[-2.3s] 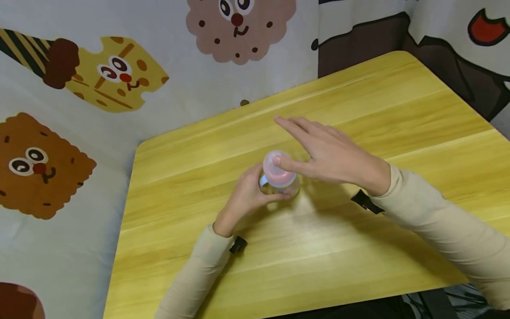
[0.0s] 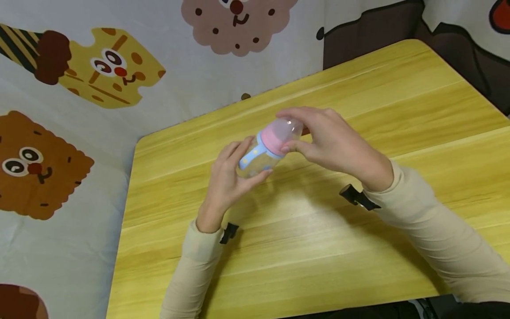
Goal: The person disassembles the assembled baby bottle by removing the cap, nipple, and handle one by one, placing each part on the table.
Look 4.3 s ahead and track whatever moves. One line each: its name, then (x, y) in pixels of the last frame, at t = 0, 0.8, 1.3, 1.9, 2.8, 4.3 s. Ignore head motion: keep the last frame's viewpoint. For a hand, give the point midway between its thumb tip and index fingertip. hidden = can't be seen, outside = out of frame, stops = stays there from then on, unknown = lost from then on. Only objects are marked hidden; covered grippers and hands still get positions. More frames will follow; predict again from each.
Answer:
clear dome bottle cap: (287, 129) (287, 122) (311, 93) (337, 66) (346, 98) hidden
pink nipple ring with straw: (274, 139) (273, 134) (272, 131) (269, 130) stops
light blue bottle handle ring: (263, 148) (261, 143) (257, 143) (255, 143) stops
right hand: (281, 131) (285, 123) (311, 92) (340, 61) (351, 93) (329, 58)

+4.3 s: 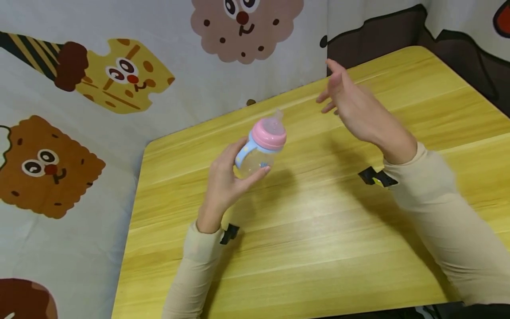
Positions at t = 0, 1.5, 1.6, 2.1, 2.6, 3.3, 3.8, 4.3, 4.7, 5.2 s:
clear baby bottle body: (256, 159) (269, 180) (269, 180) (268, 183) (261, 175) stops
pink nipple ring with straw: (270, 132) (286, 154) (287, 154) (281, 163) (282, 153) (286, 156) (285, 156) (288, 151) stops
light blue bottle handle ring: (256, 144) (271, 166) (271, 166) (266, 171) (263, 161) (270, 162) stops
left hand: (262, 155) (275, 175) (276, 176) (278, 180) (270, 173) stops
right hand: (329, 64) (285, 159) (285, 159) (278, 170) (284, 124) (285, 141) (282, 155) (278, 146) (279, 125) (287, 148)

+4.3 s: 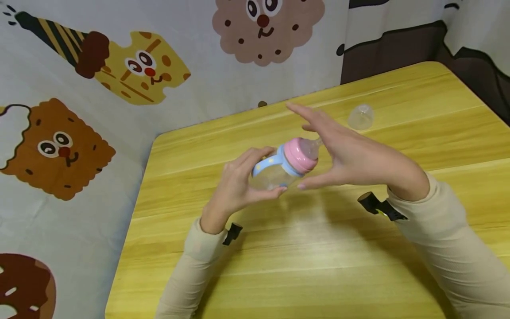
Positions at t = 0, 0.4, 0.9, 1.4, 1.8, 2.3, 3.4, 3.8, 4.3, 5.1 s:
clear baby bottle body: (273, 174) (274, 175) (274, 175) (274, 175) (274, 174) (273, 172) (271, 167) (270, 167) (270, 166) (261, 161)
pink nipple ring with straw: (302, 153) (309, 158) (308, 156) (310, 155) (310, 154) (321, 145) (334, 109) (340, 93) (350, 105) (338, 141)
light blue bottle handle ring: (283, 159) (285, 161) (284, 161) (285, 162) (284, 160) (283, 160) (278, 157) (276, 156) (276, 156) (265, 150)
left hand: (280, 170) (283, 172) (283, 172) (283, 172) (282, 171) (282, 171) (278, 167) (276, 166) (276, 166) (265, 161)
right hand: (294, 147) (297, 127) (302, 150) (302, 157) (304, 162) (312, 146) (326, 122) (338, 101) (351, 112) (346, 149)

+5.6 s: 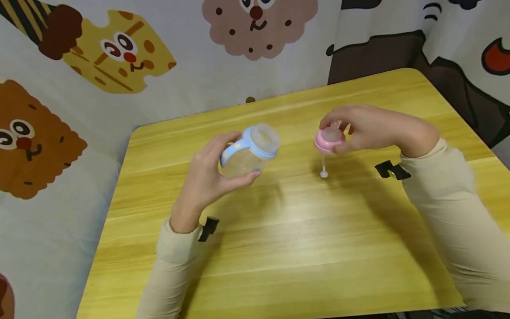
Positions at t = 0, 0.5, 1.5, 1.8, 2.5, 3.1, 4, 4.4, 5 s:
pink nipple ring with straw: (329, 139) (309, 137) (309, 135) (316, 135) stops
light blue bottle handle ring: (250, 144) (240, 145) (238, 147) (238, 146) (242, 140) (247, 141) (254, 128) (268, 107) (284, 78)
left hand: (251, 155) (245, 155) (244, 155) (243, 154) (242, 148) (244, 148) (244, 147) (247, 150) (249, 152)
right hand: (329, 142) (317, 135) (312, 125) (314, 115) (268, 145) (267, 149) (274, 150) (282, 137) (291, 116)

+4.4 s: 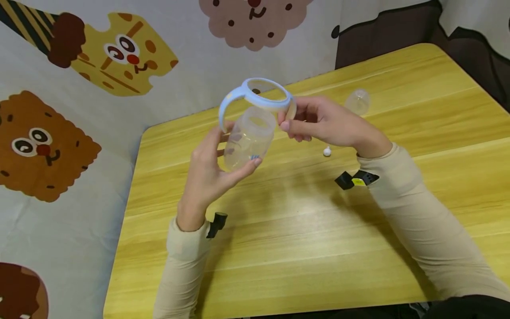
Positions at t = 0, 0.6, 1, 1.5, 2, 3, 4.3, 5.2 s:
clear baby bottle body: (249, 140) (252, 142) (248, 141) (240, 140) (236, 139) (232, 137) (232, 136) (223, 129)
light blue bottle handle ring: (263, 96) (279, 63) (279, 64) (267, 88) (275, 105) (275, 116) (267, 119) (267, 119)
left hand: (249, 143) (251, 145) (247, 143) (240, 143) (235, 141) (231, 141) (234, 139) (230, 129)
right hand: (285, 127) (293, 105) (294, 104) (290, 112) (291, 122) (293, 131) (299, 127) (301, 154)

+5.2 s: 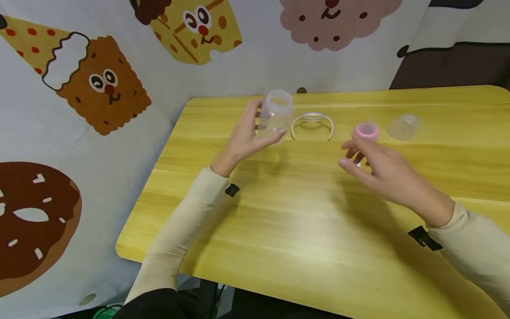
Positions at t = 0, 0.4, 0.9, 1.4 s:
left hand: (281, 117) (278, 112) (274, 114) (269, 114)
right hand: (345, 157) (346, 169) (347, 178) (347, 181)

